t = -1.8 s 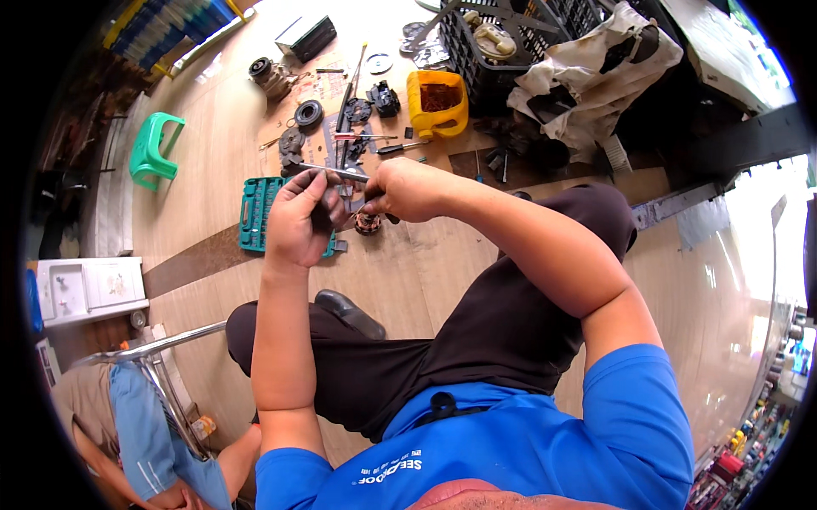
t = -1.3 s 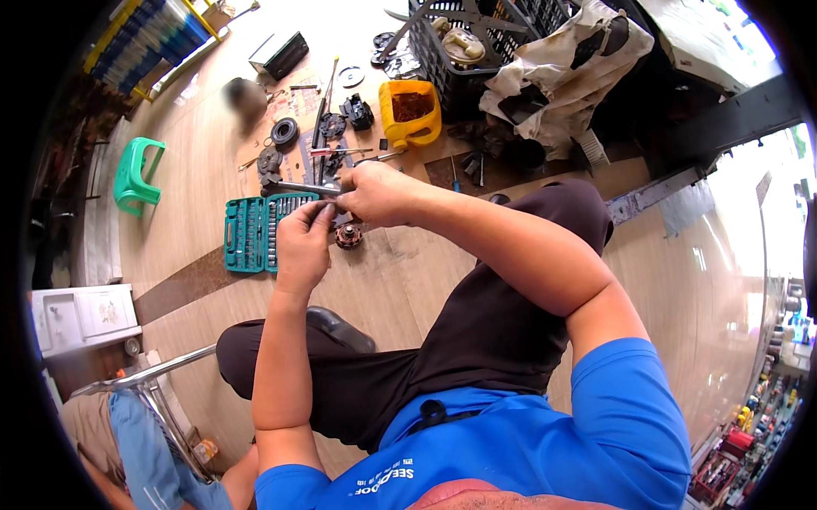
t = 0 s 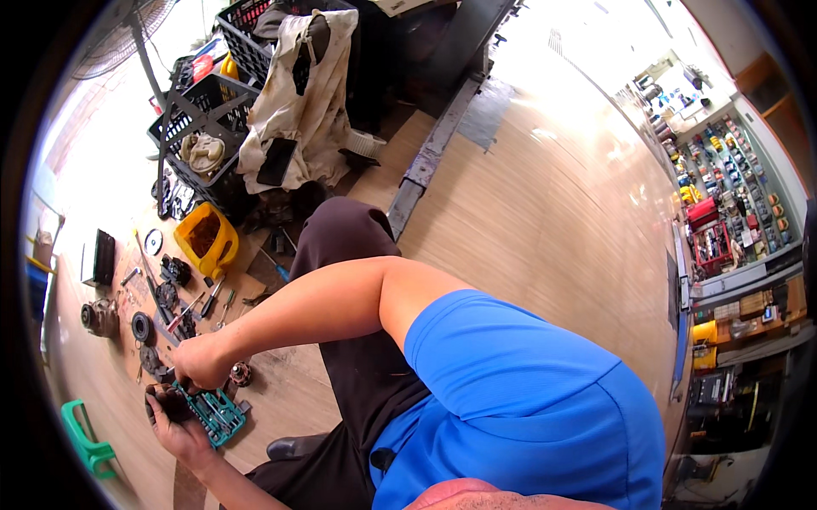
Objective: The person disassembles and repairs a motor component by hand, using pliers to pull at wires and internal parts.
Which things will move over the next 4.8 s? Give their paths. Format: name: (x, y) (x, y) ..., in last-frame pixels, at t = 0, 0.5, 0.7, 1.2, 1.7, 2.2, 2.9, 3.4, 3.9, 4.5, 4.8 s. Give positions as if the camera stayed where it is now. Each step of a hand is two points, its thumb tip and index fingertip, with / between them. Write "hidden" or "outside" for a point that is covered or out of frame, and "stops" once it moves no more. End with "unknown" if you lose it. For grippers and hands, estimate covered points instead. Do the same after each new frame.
bundle of thin copper wires: hidden hidden hidden hidden (173, 379) (168, 397) (198, 368) (175, 386) (166, 370) (179, 392) (168, 392)
small grey scraper blade: hidden hidden hidden hidden hidden (196, 397) (197, 395) (197, 394) (204, 405) (214, 418) (198, 398)
left hand: (147, 396)/(151, 383) (181, 382)/(188, 380) (198, 381)/(201, 377) (180, 376)/(186, 369) (169, 382)/(165, 374) (150, 395)/(150, 389) (198, 375)/(204, 371) (160, 385)/(159, 376) (163, 380)/(162, 366) (154, 392)/(156, 379) (150, 403)/(153, 392)
right hand: (196, 394)/(195, 388) (210, 387)/(208, 369) (207, 375)/(209, 358) (189, 374)/(194, 366) (192, 386)/(198, 389) (202, 394)/(210, 391) (193, 362)/(204, 351) (203, 398)/(214, 404) (198, 382)/(187, 373) (209, 416)/(218, 418) (202, 397)/(208, 395)

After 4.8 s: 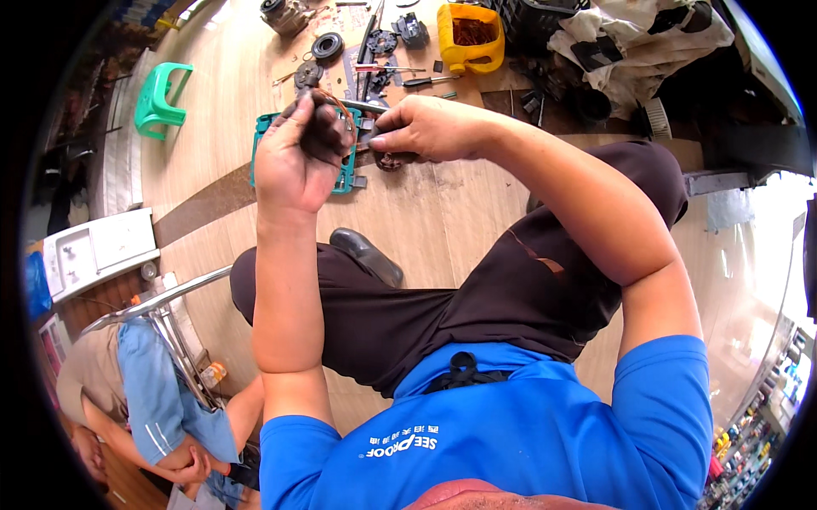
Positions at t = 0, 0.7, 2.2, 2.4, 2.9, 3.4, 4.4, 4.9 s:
bundle of thin copper wires: (340, 108) (367, 104) (356, 95) (343, 116) (381, 123) (369, 105) (381, 123) (356, 128)
small grey scraper blade: (364, 144) hidden hidden hidden hidden (373, 106) hidden hidden
left hand: (301, 101)/(320, 95) (358, 109)/(370, 105) (349, 99)/(359, 90) (321, 97)/(333, 83) (358, 122)/(371, 118) (363, 107)/(358, 104) (365, 124)/(375, 120) (342, 127)/(354, 124)
right hand: (372, 147)/(376, 151) (371, 112)/(372, 124) (369, 122)/(369, 130) (359, 135)/(365, 131) (407, 133)/(403, 120) (380, 109)/(385, 110) (395, 143)/(402, 132) (383, 133)/(392, 122)

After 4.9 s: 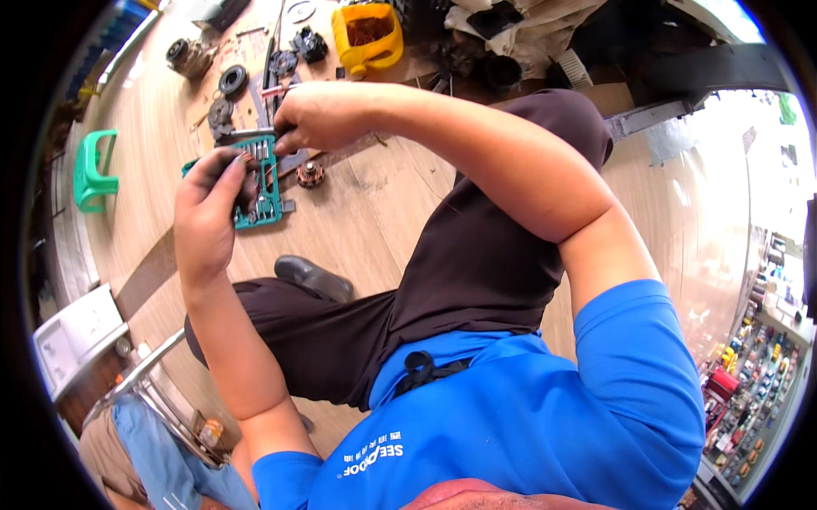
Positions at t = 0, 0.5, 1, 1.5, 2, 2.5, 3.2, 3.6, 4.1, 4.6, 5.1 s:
bundle of thin copper wires: (250, 159) (167, 205) (197, 196) (211, 193) (216, 188) (213, 180) (213, 167) (199, 170) (221, 162) (245, 132) (259, 158)
left hand: (237, 163)/(249, 156) (146, 198)/(156, 192) (182, 185)/(190, 186) (200, 180)/(206, 185) (207, 177)/(212, 183) (199, 168)/(206, 171) (200, 178)/(209, 161) (183, 173)/(208, 148) (212, 171)/(238, 155) (249, 159)/(239, 135) (260, 183)/(250, 154)
right hand: (281, 156)/(290, 142) (368, 65)/(384, 60) (477, 25)/(504, 36) (487, 20)/(509, 28) (476, 17)/(515, 24) (330, 19)/(349, 2) (209, 169)/(214, 157) (192, 168)/(201, 145) (226, 160)/(233, 137) (242, 151)/(263, 135) (289, 174)/(302, 159)

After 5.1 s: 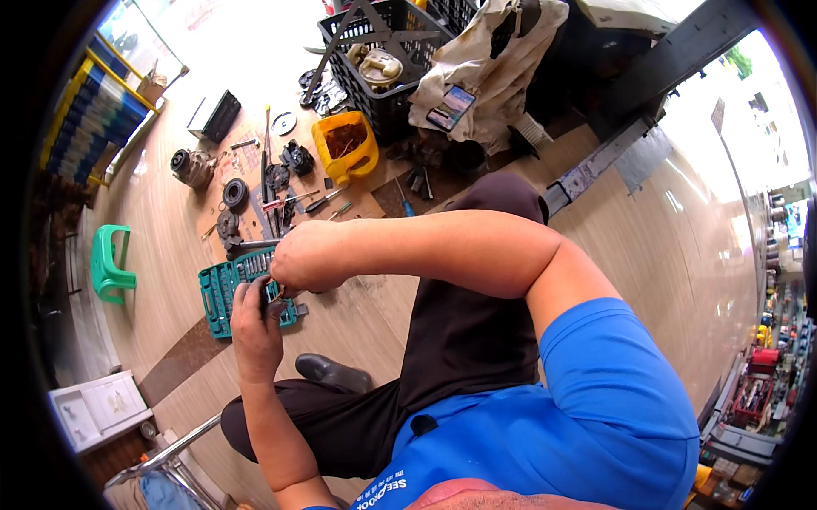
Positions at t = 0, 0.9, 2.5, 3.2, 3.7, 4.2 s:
bundle of thin copper wires: (271, 280) hidden (304, 286) (303, 281) (300, 281) (314, 278)
left hand: (275, 300)/(263, 277) (309, 309)/(305, 294) (304, 299)/(307, 288) (291, 297)/(285, 276) (293, 296)/(287, 297) (304, 297)/(301, 293)
right hand: (297, 292)/(305, 278) (335, 293)/(339, 288) (325, 285)/(332, 278) (321, 273)/(328, 267) (318, 264)/(323, 260) (334, 272)/(341, 265)

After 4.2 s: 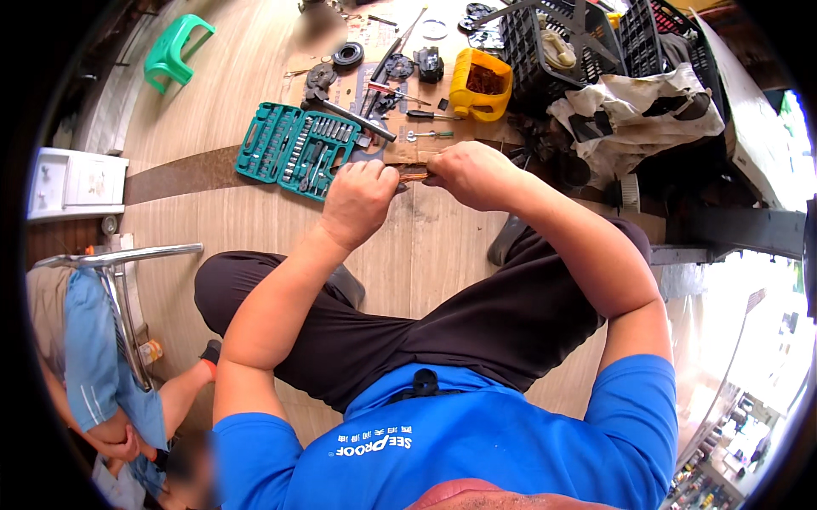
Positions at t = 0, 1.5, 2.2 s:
bundle of thin copper wires: (412, 173) (403, 122) (396, 127)
left hand: (388, 184)/(389, 179) (395, 140)/(413, 146) (379, 132)/(402, 147)
right hand: (437, 182)/(445, 179) (411, 94)/(403, 111) (407, 103)/(398, 114)

